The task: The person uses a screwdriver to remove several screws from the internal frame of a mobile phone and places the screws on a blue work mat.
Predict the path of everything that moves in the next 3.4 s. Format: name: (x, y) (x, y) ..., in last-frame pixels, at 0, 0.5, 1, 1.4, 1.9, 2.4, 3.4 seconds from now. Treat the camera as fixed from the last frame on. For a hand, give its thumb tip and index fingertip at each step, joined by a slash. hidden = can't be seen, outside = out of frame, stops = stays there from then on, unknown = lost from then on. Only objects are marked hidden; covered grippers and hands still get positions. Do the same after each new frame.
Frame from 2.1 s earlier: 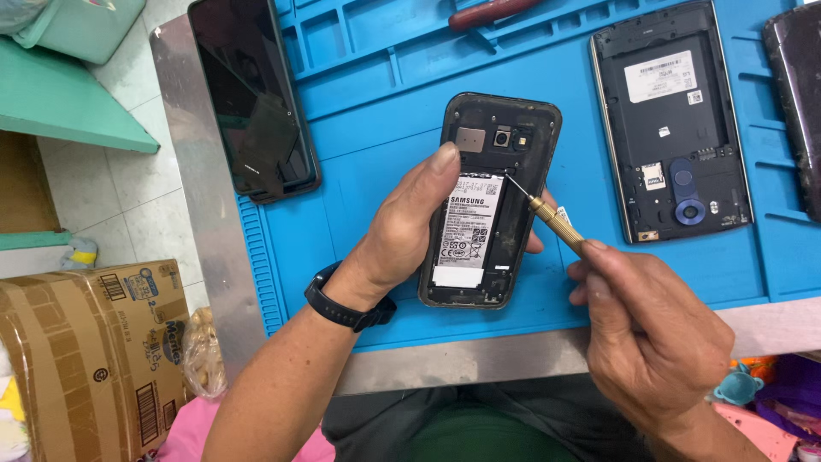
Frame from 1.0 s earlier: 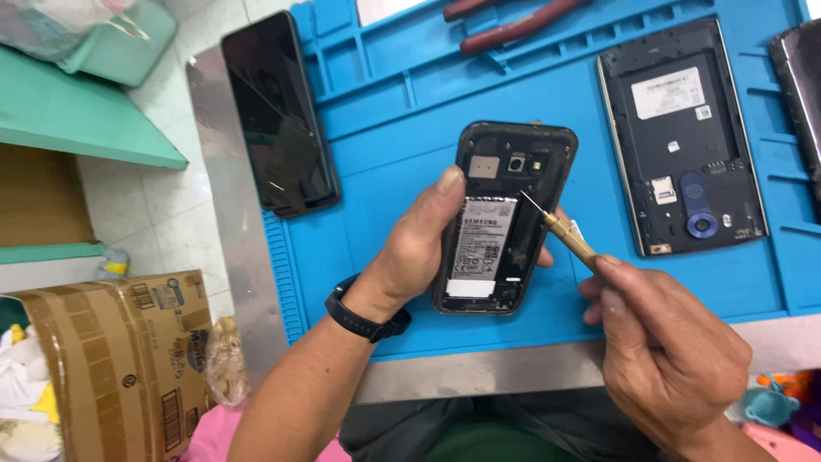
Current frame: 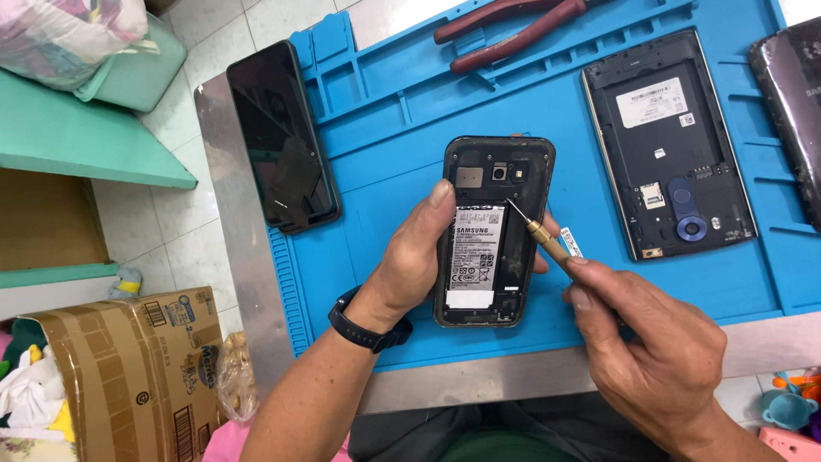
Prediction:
left hand: (449, 185)/(513, 185) (454, 188)/(537, 185) (455, 188)/(538, 186) (453, 189)/(540, 183) (441, 197)/(525, 156) (440, 198)/(526, 162) (443, 201)/(517, 169)

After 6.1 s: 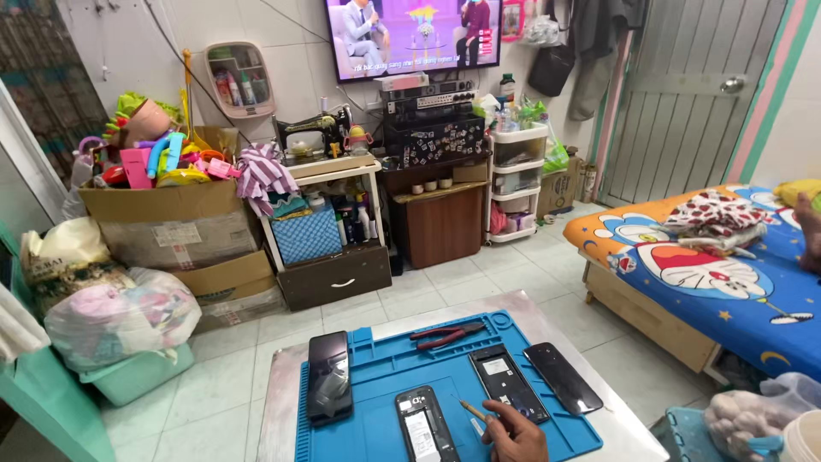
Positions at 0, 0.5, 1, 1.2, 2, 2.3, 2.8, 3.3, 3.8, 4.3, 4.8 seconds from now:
gold precision screwdriver: (480, 415) (483, 412) (486, 391) (496, 403) (419, 356) (416, 366) (413, 367) (414, 371) (404, 365) (406, 366) (410, 368)
right hand: (488, 421)/(481, 406) (494, 421)/(487, 406) (500, 404)/(497, 397) (512, 397)/(507, 396) (426, 331)/(414, 328) (416, 342)/(405, 344) (413, 343)/(404, 344) (415, 355)/(396, 343) (399, 352)/(387, 343) (406, 356)/(386, 345) (398, 352)/(393, 344)

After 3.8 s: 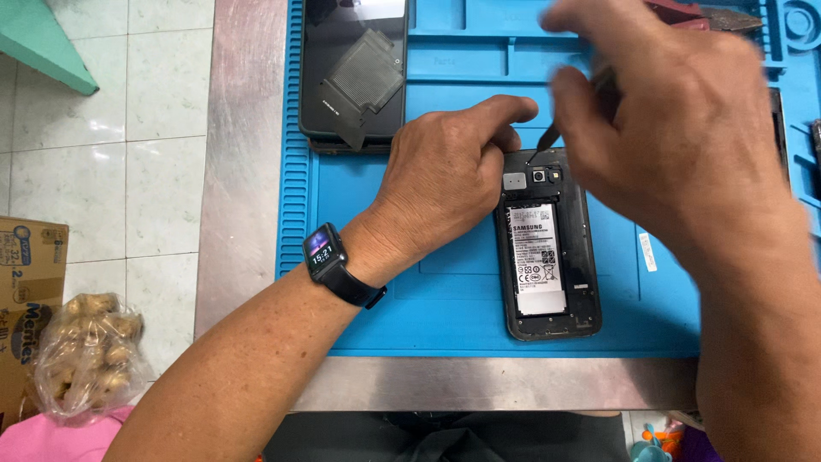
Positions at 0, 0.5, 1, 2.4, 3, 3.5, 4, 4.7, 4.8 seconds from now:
gold precision screwdriver: (577, 105) (578, 108) (583, 115) (600, 105) (601, 106) (623, 86) (606, 93) (605, 96) (615, 90)
tiny phone screw: (527, 163) (526, 163) (527, 162) (534, 162) (532, 165) (533, 164) (534, 163) (532, 162) (541, 148)
left hand: (478, 149)/(530, 109) (483, 150)/(531, 113) (482, 152)/(530, 123) (485, 166)/(545, 117) (489, 165)/(546, 119) (510, 158)/(537, 126) (504, 159)/(532, 154) (503, 161)/(531, 155) (503, 155)/(531, 138)
right hand: (582, 64)/(555, 23) (591, 81)/(545, 28) (569, 59)/(567, 29) (584, 113)/(560, 38) (598, 109)/(568, 40) (606, 67)/(618, 51) (593, 87)/(578, 32) (596, 88)/(578, 33) (608, 68)/(604, 41)

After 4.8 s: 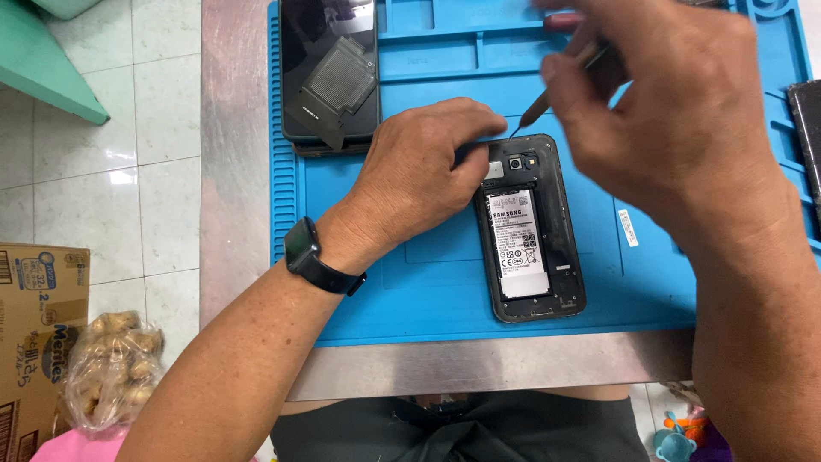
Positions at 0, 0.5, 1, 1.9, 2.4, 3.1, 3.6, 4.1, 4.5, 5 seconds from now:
gold precision screwdriver: (571, 73) (589, 27) (606, 14) (535, 99) (534, 99) (535, 97) (534, 98) (523, 103) (516, 98) (522, 92)
tiny phone screw: (512, 135) (519, 91) (511, 93) (495, 99) (495, 99) (495, 99) (495, 99) hidden hidden hidden
left hand: (475, 145)/(502, 126) (512, 115)/(504, 66) (481, 97)/(465, 126) (452, 152)/(462, 158) (451, 154)/(456, 167) stops
right hand: (562, 52)/(554, 27) (579, 9)/outside outside/(633, 2) (522, 78)/(498, 36) (523, 82)/(499, 41) (524, 79)/(508, 42) (517, 80)/(502, 43) (503, 88)/(488, 42) (491, 71)/(473, 33) (512, 91)/(475, 35)

